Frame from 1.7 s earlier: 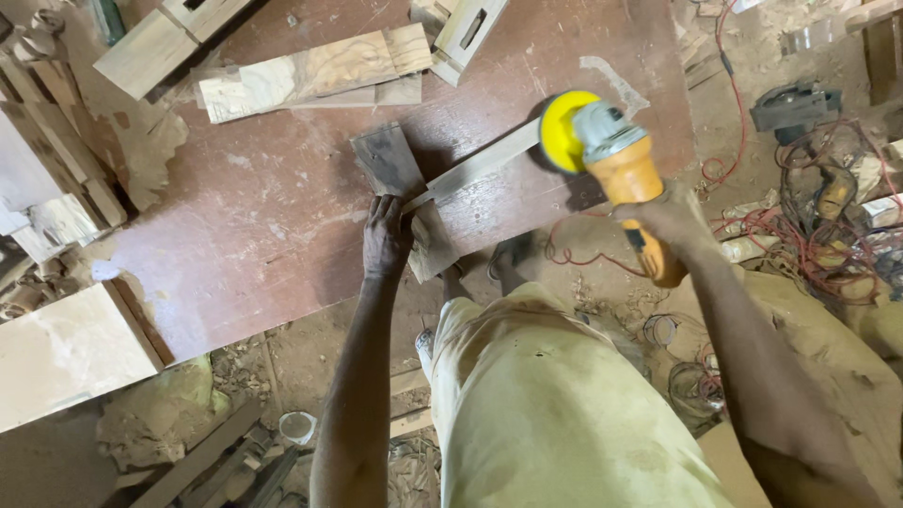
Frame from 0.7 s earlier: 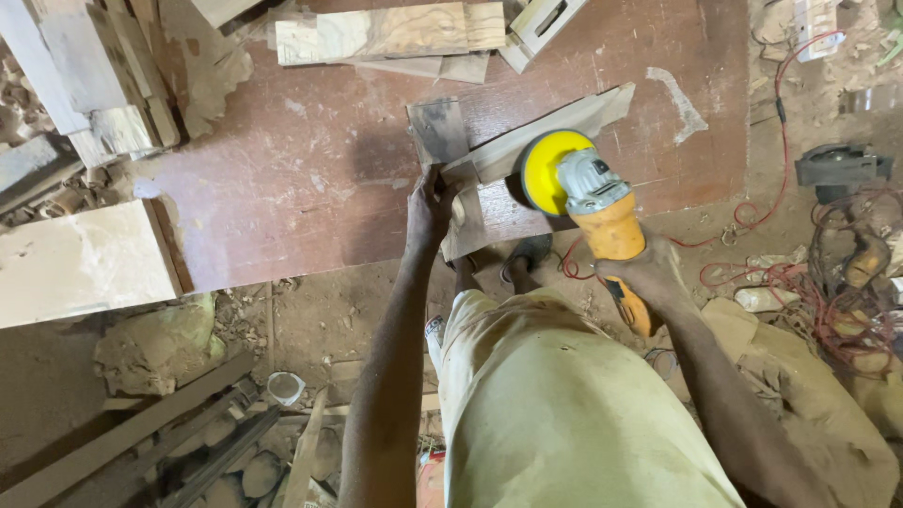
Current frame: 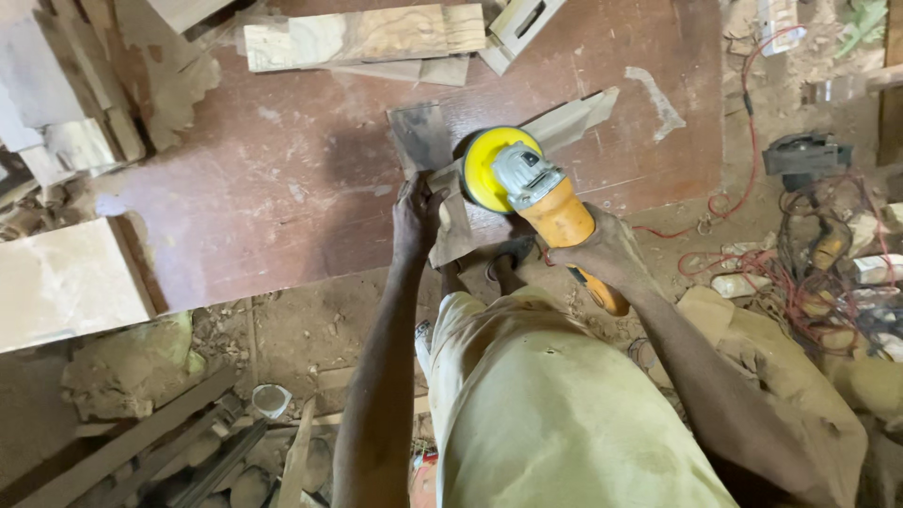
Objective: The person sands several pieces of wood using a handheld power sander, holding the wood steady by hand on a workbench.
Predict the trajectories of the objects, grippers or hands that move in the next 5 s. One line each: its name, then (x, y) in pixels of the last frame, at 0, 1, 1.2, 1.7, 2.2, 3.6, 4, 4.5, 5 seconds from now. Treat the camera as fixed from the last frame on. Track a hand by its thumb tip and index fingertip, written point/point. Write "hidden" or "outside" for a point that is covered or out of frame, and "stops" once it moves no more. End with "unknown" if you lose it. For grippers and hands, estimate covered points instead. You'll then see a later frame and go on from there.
orange power sander with yellow disc: (550, 209) (659, 164) (647, 169) (571, 201) (593, 217) (637, 163) (572, 190) (545, 204) (654, 161)
pale wooden plank with tenon ends: (543, 135) (523, 138) (522, 138) (539, 130) (511, 127) (505, 129) (497, 131) (526, 121) (509, 128)
left hand: (443, 190)/(432, 175) (445, 189)/(432, 174) (446, 190)/(431, 172) (447, 189)/(431, 171) (430, 160)/(422, 180) (428, 156)/(425, 177) stops
right hand: (554, 258)/(563, 223) (642, 214)/(652, 197) (635, 219)/(643, 201) (575, 250)/(584, 217) (588, 270)/(604, 238) (627, 214)/(636, 196) (569, 241)/(578, 207) (546, 252)/(555, 216) (636, 210)/(648, 195)

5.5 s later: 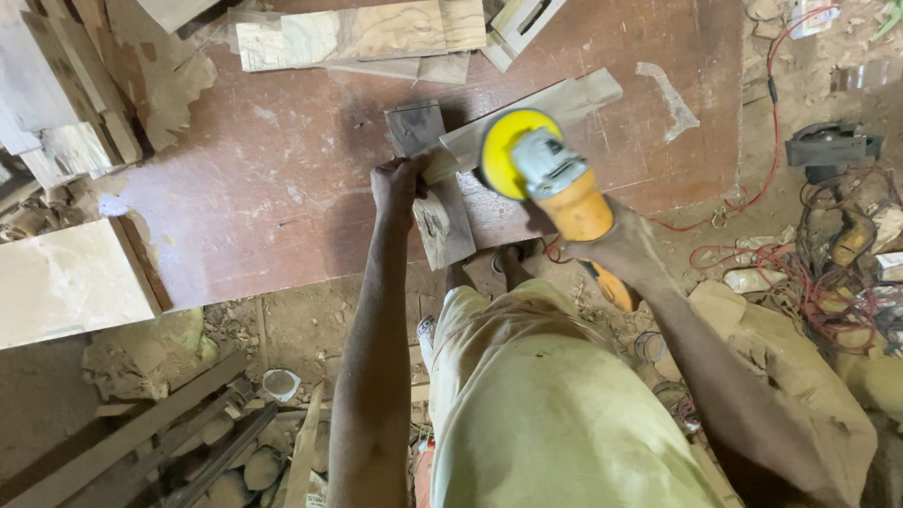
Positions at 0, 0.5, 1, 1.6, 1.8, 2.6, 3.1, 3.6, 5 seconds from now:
orange power sander with yellow disc: (567, 195) (604, 186) (720, 186) (662, 220) (647, 213) (574, 178) (523, 206) (621, 173) (632, 164)
pale wooden plank with tenon ends: (519, 116) (520, 125) (519, 125) (503, 113) (503, 113) (486, 149) (535, 129) (508, 133) (509, 132)
left hand: (426, 155)/(423, 172) (430, 162)/(427, 180) (429, 160)/(417, 167) (412, 174)/(405, 144) (424, 168)/(422, 147) (429, 171)/(423, 161) stops
right hand: (565, 250)/(575, 214) (610, 243)/(622, 205) (701, 233)/(712, 221) (642, 268)/(649, 256) (631, 264)/(637, 249) (573, 235)/(587, 205) (533, 263)/(547, 223) (617, 230)/(628, 200) (622, 216)/(635, 190)

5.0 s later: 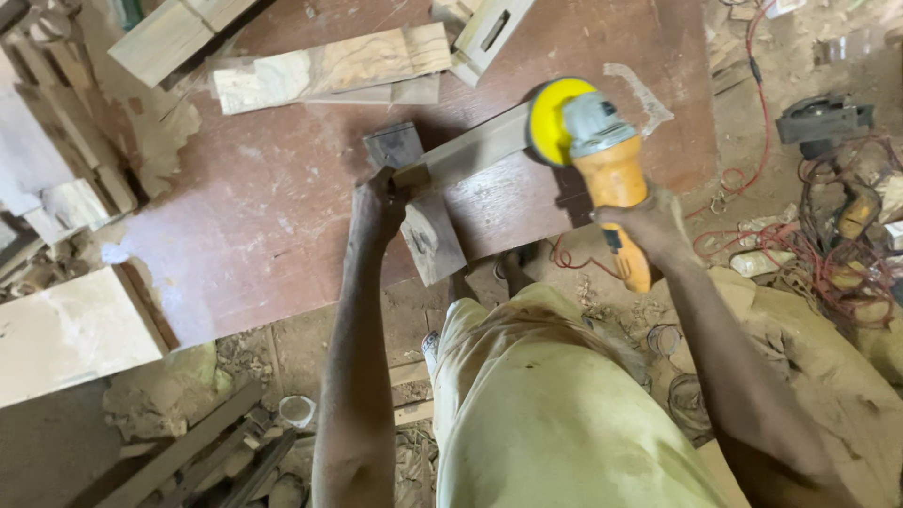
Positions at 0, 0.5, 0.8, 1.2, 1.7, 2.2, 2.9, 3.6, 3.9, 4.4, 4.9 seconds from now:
orange power sander with yellow disc: (604, 165) (567, 182) (504, 210) (549, 185) (695, 160) (745, 217) (728, 196) (634, 132) (626, 135) (639, 187) (636, 236)
pale wooden plank with tenon ends: (483, 144) (464, 153) (494, 135) (464, 151) (503, 150) (528, 170) (501, 170) (271, 319) (60, 301) outside outside
left hand: (409, 188)/(403, 178) (414, 184)/(405, 174) (410, 183)/(404, 171) (415, 188)/(400, 180) (420, 204)/(415, 193) (469, 240)/(428, 188) (507, 215)/(467, 220) (309, 311)/(295, 293) (155, 290)/(133, 300) outside (22, 174)/outside
right hand: (599, 217)/(610, 190) (568, 233)/(577, 205) (516, 262)/(525, 221) (554, 240)/(565, 203) (669, 208)/(683, 184) (709, 259)/(717, 241) (704, 245)/(706, 232) (616, 179)/(622, 161) (583, 172)/(591, 156) (578, 212)/(591, 197) (599, 281)/(611, 265)

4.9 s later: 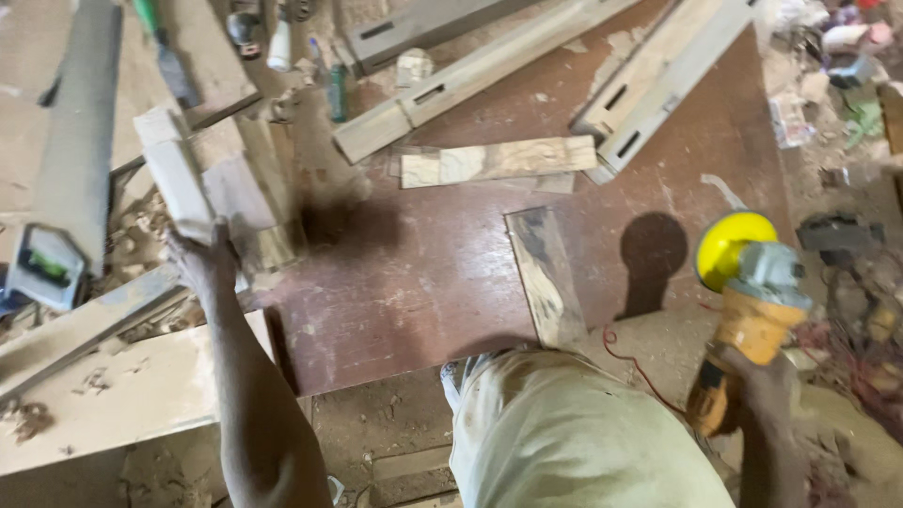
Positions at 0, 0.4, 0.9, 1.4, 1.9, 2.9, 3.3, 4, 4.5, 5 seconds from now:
orange power sander with yellow disc: (755, 313) (703, 308) (671, 318) (647, 406) (567, 457) (525, 410) (530, 412) (599, 443) (601, 452) (613, 452)
pale wooden plank with tenon ends: (181, 190) (258, 294) stops
yellowish wooden plank with bold grain: (497, 161) (497, 161) (497, 161) (497, 161) (497, 161) (531, 161) (607, 206) (647, 259) stops
left hand: (224, 223)/(163, 228) (569, 328)/(545, 295) (737, 339)/(692, 335) (688, 410)/(678, 397) (611, 452)/(591, 436) (572, 408)/(554, 397) (575, 409)/(555, 396) (650, 451)/(621, 430) (652, 455)/(620, 437) (665, 457)/(633, 439)
right hand: (723, 351)/(729, 339) (679, 349)/(683, 338) (695, 360)/(701, 338) (732, 424)/(711, 374) (728, 364)/(719, 326) (552, 170)/(544, 153) (646, 214)/(628, 223) (665, 276)/(654, 235) (682, 277)/(673, 237) (678, 271)/(671, 233)

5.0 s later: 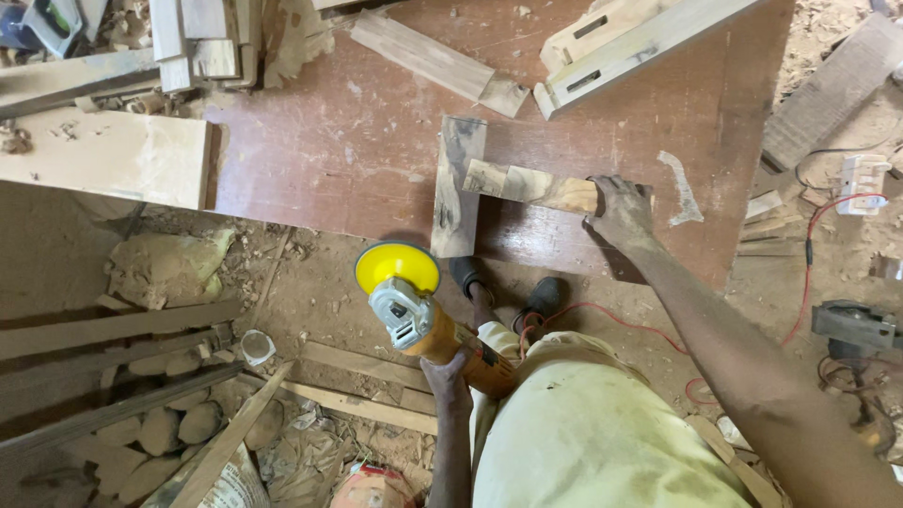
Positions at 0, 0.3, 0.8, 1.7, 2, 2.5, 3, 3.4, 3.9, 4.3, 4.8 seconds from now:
orange power sander with yellow disc: (426, 327) (422, 328) (400, 310) (362, 266) (368, 262) (367, 272) (376, 267) (434, 269) (602, 262) (715, 277) (805, 290)
yellowish wooden plank with bold grain: (553, 190) (555, 193) (547, 194) (366, 79) stops
grey-brown wooden plank with tenon ends: (437, 62) (437, 62) (437, 62) (437, 62) (468, 57) (466, 54) (534, 161) (535, 177) stops
left hand: (469, 350)/(454, 329) (464, 350)/(450, 329) (444, 323)/(434, 309) (397, 273)/(393, 265) (401, 275)/(398, 267) (405, 288)/(398, 277) (411, 297)/(404, 283) (471, 301)/(460, 284) (655, 308)/(642, 287) (724, 348)/(686, 299) (664, 375)/(651, 331)
right hand: (586, 220)/(592, 179) (580, 222)/(589, 178) (569, 221)/(581, 177) (418, 77)/(433, 33) (467, 102)/(490, 44) (487, 87)/(498, 46) (566, 190)/(571, 142) (499, 312)/(490, 246) (607, 311)/(644, 277) (674, 318)/(689, 293) (759, 300)/(748, 284)

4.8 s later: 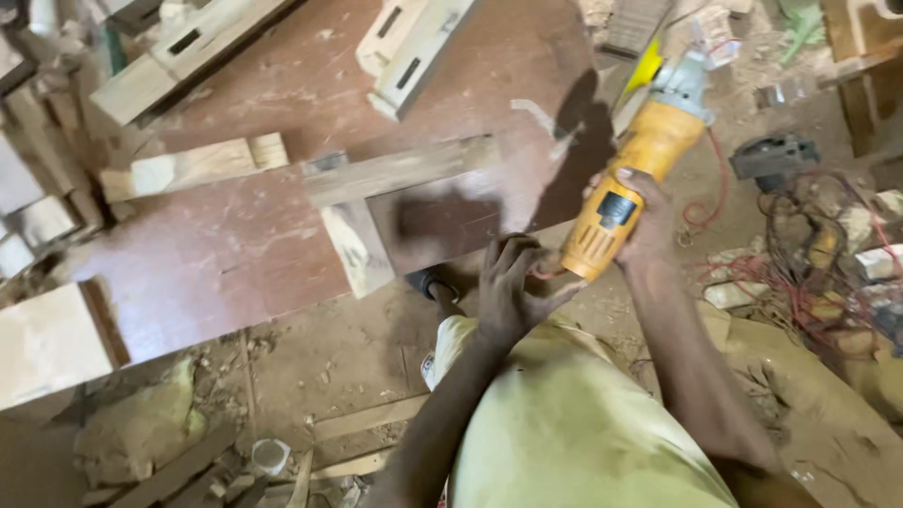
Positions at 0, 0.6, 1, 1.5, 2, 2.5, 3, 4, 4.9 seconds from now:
orange power sander with yellow disc: (656, 148) (627, 175) (623, 174) (535, 217) (482, 204) (425, 230) (479, 218) (420, 206) (462, 208)
grey-brown wooden plank with tenon ends: (404, 169) (404, 169) (404, 169) (405, 173) (415, 174) (396, 198) (400, 201) (443, 164) (411, 177)
left hand: (576, 287)/(546, 254) (583, 269)/(571, 249) (476, 242)/(451, 230) (330, 212)/(313, 181) (351, 208)/(339, 169) (341, 226)/(328, 193) (339, 229)/(329, 194) (349, 212)/(337, 173) (349, 211)/(339, 174)
right hand: (624, 177)/(614, 167) (628, 166)/(605, 166) (605, 195)/(597, 190) (524, 260)/(538, 237) (479, 249)/(501, 221) (428, 279)/(453, 244) (467, 269)/(503, 244) (424, 250)/(443, 216) (459, 249)/(478, 217)

